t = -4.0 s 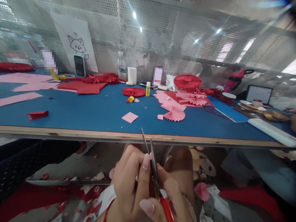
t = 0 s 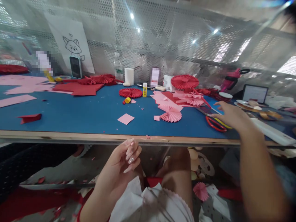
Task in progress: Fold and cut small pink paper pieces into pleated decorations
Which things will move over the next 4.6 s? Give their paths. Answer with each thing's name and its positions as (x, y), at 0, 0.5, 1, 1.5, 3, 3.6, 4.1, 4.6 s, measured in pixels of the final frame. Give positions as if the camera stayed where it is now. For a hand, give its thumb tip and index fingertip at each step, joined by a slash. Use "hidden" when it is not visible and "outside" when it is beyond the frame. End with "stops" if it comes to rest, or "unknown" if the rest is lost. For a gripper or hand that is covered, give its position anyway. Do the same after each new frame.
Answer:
tiny folded pink paper piece: (145, 166) (147, 167) (149, 170) (154, 167) (154, 165) (154, 165) (160, 166) (158, 171)
left hand: (137, 141)/(129, 154) (150, 158)/(144, 180) (145, 160)/(147, 183) (149, 165)/(152, 180) (148, 165)/(151, 181) (155, 157)/(147, 169) (155, 159)/(154, 176) (159, 161)/(151, 180)
right hand: (208, 115)/(211, 110) (156, 180)/(157, 173) (152, 175)/(154, 171) (158, 173)/(158, 170) (161, 171)/(155, 165) (158, 165)/(155, 169) (162, 163)/(162, 173) (160, 169)/(158, 180)

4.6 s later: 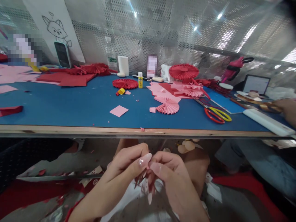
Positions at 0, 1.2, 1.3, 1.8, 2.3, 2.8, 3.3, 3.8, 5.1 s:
tiny folded pink paper piece: (148, 166) hidden hidden hidden (151, 166) (150, 167) (146, 163) (142, 162) hidden
left hand: (150, 156)/(141, 175) (154, 163)/(140, 177) (154, 163)/(140, 176) (154, 161)/(143, 177) (152, 160)/(141, 178) (151, 164)/(144, 182) (150, 165)/(145, 179) (146, 159)/(139, 175) unknown
right hand: (151, 164)/(149, 175) (150, 175)/(148, 182) (150, 175)/(149, 181) (147, 176)/(152, 181) (147, 172)/(152, 176) (150, 165)/(151, 177) (153, 168)/(148, 160) (159, 158)/(152, 153) (140, 170)/(141, 165)

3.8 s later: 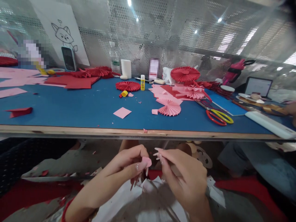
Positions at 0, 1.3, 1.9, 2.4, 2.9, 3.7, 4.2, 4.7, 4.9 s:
right hand: (163, 159)/(155, 153) (142, 171)/(143, 167) (140, 165)/(141, 161) (145, 166)/(146, 162) (142, 170)/(143, 165) (142, 169)/(143, 166) (142, 168)/(143, 165) (143, 167)/(145, 165) (143, 166)/(144, 165)

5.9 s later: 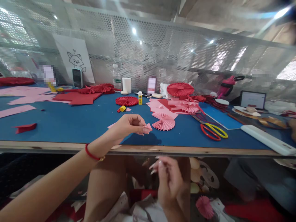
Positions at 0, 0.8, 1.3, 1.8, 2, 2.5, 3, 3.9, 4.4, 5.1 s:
small folded pink paper square: (148, 128) (147, 142) (142, 143) (134, 144) (135, 150) (137, 163) (135, 164) (130, 167) (133, 175) (135, 185)
left hand: (151, 130)/(144, 126) (146, 145)/(140, 131) (145, 146)/(139, 134) (139, 148)/(133, 137) (139, 156)/(131, 144) (136, 159)/(133, 157) (134, 160)/(132, 156) (127, 166)/(127, 164) (129, 179)/(129, 159) (134, 175)/(133, 161)
right hand: (157, 163)/(154, 157) (149, 136)/(153, 148) (146, 137)/(150, 148) (144, 137)/(143, 148) (140, 148)/(137, 143) (144, 162)/(138, 163) (143, 173)/(134, 168) (135, 161)/(133, 170) (133, 169)/(134, 181) (142, 172)/(138, 183)

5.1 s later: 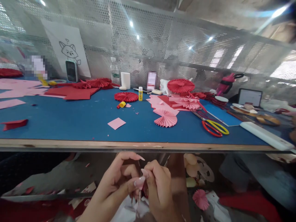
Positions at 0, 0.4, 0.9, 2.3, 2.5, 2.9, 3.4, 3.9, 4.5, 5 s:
small folded pink paper square: (141, 183) (140, 173) (139, 174) outside outside outside (134, 204) (136, 201) (138, 201) (144, 184)
left hand: (141, 173)/(137, 159) (136, 165)/(136, 152) (138, 163)/(137, 154) outside/(156, 213) outside/(151, 191) (146, 207)/(146, 167) (142, 181)/(143, 160) (145, 181)/(147, 165) (147, 180)/(148, 166) (146, 174)/(144, 152)
right hand: (148, 170)/(144, 181) (146, 175)/(138, 162) (143, 176)/(137, 168) outside outside outside (136, 200)/(138, 207) (139, 197)/(141, 204) (141, 196)/(143, 201) (150, 179)/(146, 192)

